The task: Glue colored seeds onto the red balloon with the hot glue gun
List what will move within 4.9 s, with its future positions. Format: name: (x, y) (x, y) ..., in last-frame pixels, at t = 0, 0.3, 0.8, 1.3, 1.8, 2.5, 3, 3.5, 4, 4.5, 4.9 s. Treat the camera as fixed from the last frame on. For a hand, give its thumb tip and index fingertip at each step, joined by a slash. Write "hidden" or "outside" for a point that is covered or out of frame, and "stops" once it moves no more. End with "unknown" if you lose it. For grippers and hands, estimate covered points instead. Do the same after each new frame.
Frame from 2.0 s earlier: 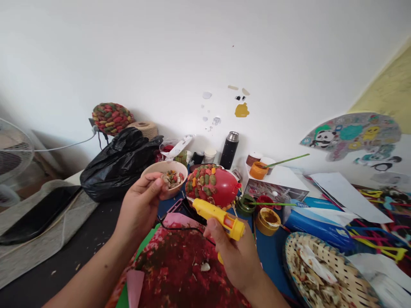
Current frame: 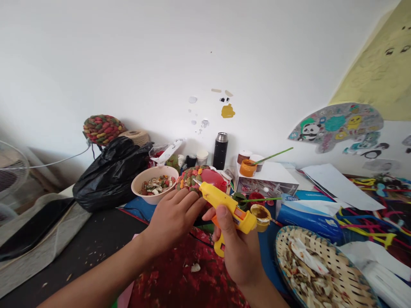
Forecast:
yellow hot glue gun: (225, 208) (225, 208) (224, 209) (223, 209) (221, 210) (220, 212) (218, 213) (218, 213) (215, 214) stops
left hand: (205, 206)/(205, 204) (205, 206)/(207, 204) (203, 204)/(206, 203) (203, 204)/(205, 205) (205, 208)/(202, 212) (204, 201)/(204, 206) (199, 203)/(201, 206) (199, 206)/(201, 203) (199, 205)/(198, 205) (200, 200)/(205, 196) (200, 202)/(208, 196)
right hand: (219, 203)/(202, 220) (219, 204)/(201, 220) (216, 205)/(200, 219) (215, 205)/(200, 221) (212, 207)/(199, 222) (209, 209)/(199, 226) (206, 210)/(199, 227) (207, 211)/(200, 230) (202, 212)/(197, 230) (202, 212)/(198, 234) (201, 212)/(201, 236)

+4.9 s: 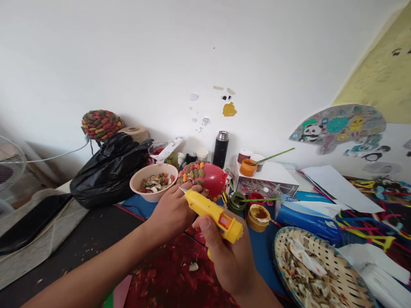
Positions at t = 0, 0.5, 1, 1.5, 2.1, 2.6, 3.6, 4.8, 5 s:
yellow hot glue gun: (213, 215) (218, 214) (232, 206) (233, 206) (228, 208) stops
left hand: (200, 201)/(207, 195) (201, 206)/(202, 204) (191, 192)/(197, 184) (205, 193)/(213, 186) (206, 188)/(209, 184) (204, 189)/(208, 188) (206, 190)/(211, 186) (206, 184)/(213, 179) (206, 184)/(213, 179)
right hand: (201, 212)/(200, 236) (207, 211)/(197, 228) (226, 198)/(209, 215) (228, 197)/(209, 214) (223, 200)/(205, 217) (219, 202)/(202, 220) (215, 203)/(197, 223) (219, 202)/(204, 221) (220, 201)/(204, 219)

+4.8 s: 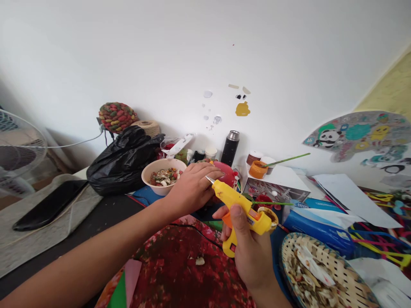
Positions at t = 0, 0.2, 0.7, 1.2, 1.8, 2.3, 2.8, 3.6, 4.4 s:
yellow hot glue gun: (239, 209) (239, 208) (243, 208) (238, 208) (232, 210) (238, 205) (256, 197) (254, 196) (255, 206)
red balloon partly covered with seeds: (214, 182) (214, 182) (213, 183) (210, 179) (211, 173) (212, 173) (212, 172) (209, 173) (211, 180)
left hand: (217, 182)/(223, 177) (216, 182)/(224, 177) (195, 179)/(202, 169) (191, 188)/(196, 177) (186, 177)/(190, 166) (208, 166)/(215, 156) (208, 168)/(212, 159) (210, 154)/(215, 153) (221, 159)/(226, 161)
right hand: (235, 201)/(214, 218) (235, 200)/(215, 217) (240, 201)/(219, 215) (231, 203)/(217, 214) (223, 205)/(210, 215) (229, 200)/(216, 209) (256, 188)/(233, 203) (252, 188)/(232, 203) (250, 202)/(232, 208)

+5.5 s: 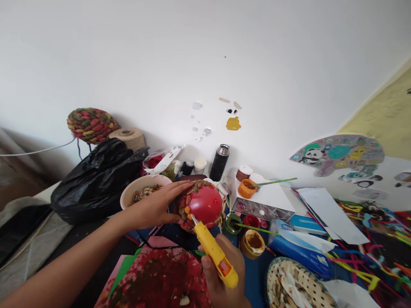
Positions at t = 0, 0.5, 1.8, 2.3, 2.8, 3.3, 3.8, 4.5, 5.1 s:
yellow hot glue gun: (214, 252) (208, 257) (198, 260) (198, 260) (199, 262) (193, 267) (188, 269) (183, 270) (177, 276)
left hand: (180, 219)/(194, 183) (182, 216)/(197, 182) (152, 197)/(156, 197) (159, 202)/(162, 196) (146, 188)/(148, 181) (146, 197)/(151, 197) (145, 187)/(148, 187) (156, 200)/(160, 206) (149, 203)/(162, 184)
right hand: (206, 259)/(199, 257) (197, 265)/(199, 269) (188, 263)/(191, 270) (189, 266)/(188, 267) (188, 266)/(194, 274) (182, 271)/(189, 274) (179, 274)/(185, 274) (173, 276)/(182, 275) (165, 283)/(177, 279)

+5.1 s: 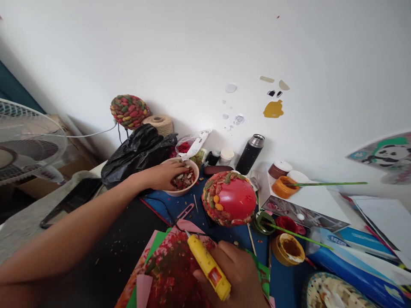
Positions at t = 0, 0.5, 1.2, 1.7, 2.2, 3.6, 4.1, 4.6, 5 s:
yellow hot glue gun: (207, 264) (204, 262) (201, 263) (200, 264) (200, 264) (198, 264) (206, 263) (237, 247) (241, 244)
small clump of colored seeds: hidden hidden hidden hidden hidden hidden (181, 184) (190, 211) (198, 252)
left hand: (177, 188)/(189, 172) (180, 196)/(191, 177) (179, 197)/(189, 180) (183, 182)/(190, 178) (178, 186)/(189, 180) (188, 186)/(185, 185) (182, 188)/(179, 187) (191, 209)/(188, 206) (199, 252)/(195, 246)
right hand: (198, 270)/(206, 267) (194, 268)/(204, 266) (190, 270)/(203, 267) (190, 271)/(203, 268) (189, 270)/(201, 268) (187, 269)/(202, 268) (196, 272)/(200, 264) (226, 246)/(222, 262) (239, 241)/(218, 245)

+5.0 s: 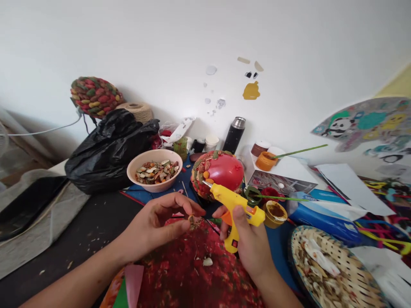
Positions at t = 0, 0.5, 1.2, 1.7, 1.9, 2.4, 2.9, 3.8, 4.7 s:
yellow hot glue gun: (234, 209) (239, 210) (236, 210) (247, 219) (250, 214) (223, 224) stops
small clump of colored seeds: (193, 222) (200, 236) (204, 246) (203, 284) (200, 259) (173, 192) (179, 195) (183, 202) (186, 204)
left hand: (194, 221)/(190, 219) (202, 238)/(199, 237) (205, 249)/(205, 244) (207, 302)/(208, 301) (204, 263)/(201, 259) (172, 188)/(169, 187) (179, 197)/(176, 194) (186, 203)/(180, 198) (188, 205)/(182, 199)
right hand: (233, 202)/(213, 217) (243, 206)/(214, 212) (244, 211)/(210, 206) (260, 228)/(219, 219) (257, 220)/(219, 216) (214, 230)/(205, 234) (212, 231)/(208, 245) (213, 227)/(214, 249) (212, 227)/(215, 249)

